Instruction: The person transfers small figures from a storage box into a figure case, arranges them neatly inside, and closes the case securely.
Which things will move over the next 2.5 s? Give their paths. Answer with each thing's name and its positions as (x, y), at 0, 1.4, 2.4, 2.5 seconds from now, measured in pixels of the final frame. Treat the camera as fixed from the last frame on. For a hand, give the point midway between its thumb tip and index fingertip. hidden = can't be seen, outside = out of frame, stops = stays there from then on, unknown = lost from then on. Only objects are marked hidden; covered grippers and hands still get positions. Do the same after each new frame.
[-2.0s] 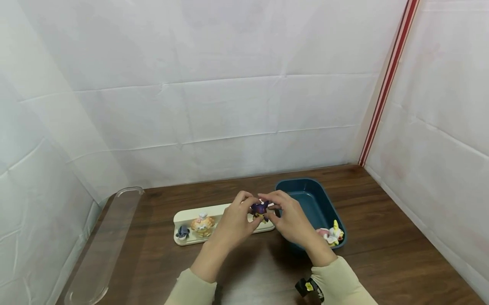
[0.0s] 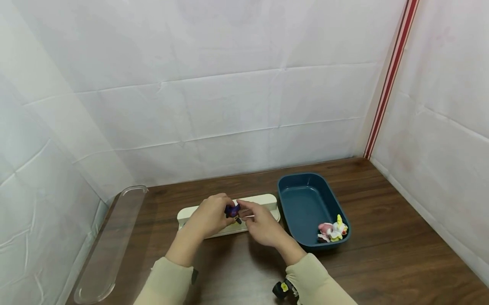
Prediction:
left hand: (231, 211) (228, 210) (245, 200) (246, 200)
right hand: (237, 207) (235, 208) (248, 202) (251, 201)

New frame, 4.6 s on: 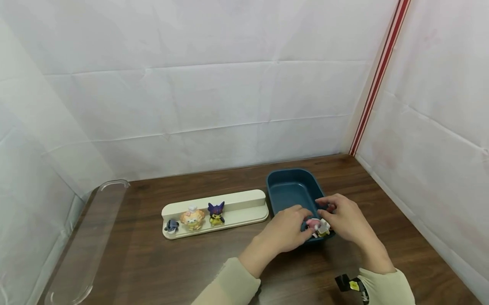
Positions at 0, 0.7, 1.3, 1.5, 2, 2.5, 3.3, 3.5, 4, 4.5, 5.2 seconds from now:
white-hooded yellow figure: (324, 228) (324, 224) (322, 223) (321, 223) (315, 215) (312, 212) (308, 211) (306, 211) (297, 210) (286, 207) (271, 208)
left hand: (305, 220) (315, 223) (316, 222) (315, 220) (307, 213) (304, 209) (296, 198) (294, 196) (285, 193) (276, 192) (261, 193)
right hand: (309, 204) (315, 208) (311, 206) (309, 204) (310, 201) (310, 198) (305, 195) (303, 195) (294, 193) (283, 191) (267, 191)

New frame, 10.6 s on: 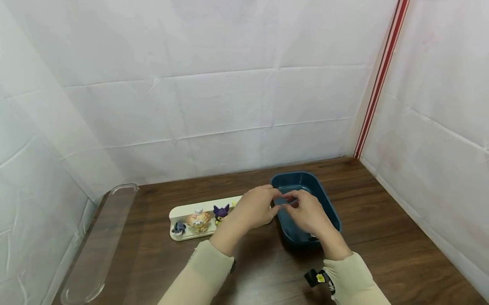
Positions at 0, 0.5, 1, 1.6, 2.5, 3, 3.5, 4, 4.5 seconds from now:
pink and white figure: hidden (315, 232) (315, 232) (315, 232) (312, 224) (310, 220) (309, 223) (307, 219) (303, 211)
left hand: (276, 200) (287, 208) (296, 216) (300, 222) (301, 229) (296, 225) (296, 221) (298, 212) (295, 204)
right hand: (276, 199) (289, 202) (300, 206) (306, 214) (305, 222) (301, 220) (296, 214) (296, 206) (292, 199)

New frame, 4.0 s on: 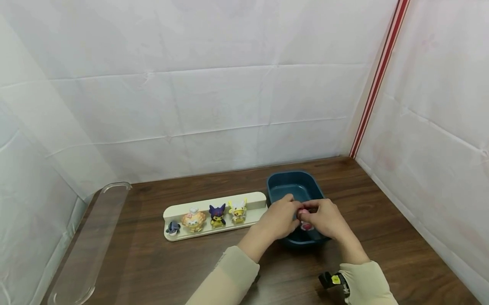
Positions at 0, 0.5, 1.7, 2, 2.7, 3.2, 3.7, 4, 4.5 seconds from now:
pink and white figure: (305, 219) (301, 212) (288, 194) (285, 192) (281, 197) (279, 199) (278, 200) (276, 199) (268, 202)
left hand: (295, 212) (292, 203) (280, 188) (277, 186) (271, 188) (268, 189) (268, 190) (268, 191) (262, 195)
right hand: (293, 206) (289, 199) (283, 183) (283, 182) (278, 189) (275, 190) (275, 191) (272, 192) (265, 194)

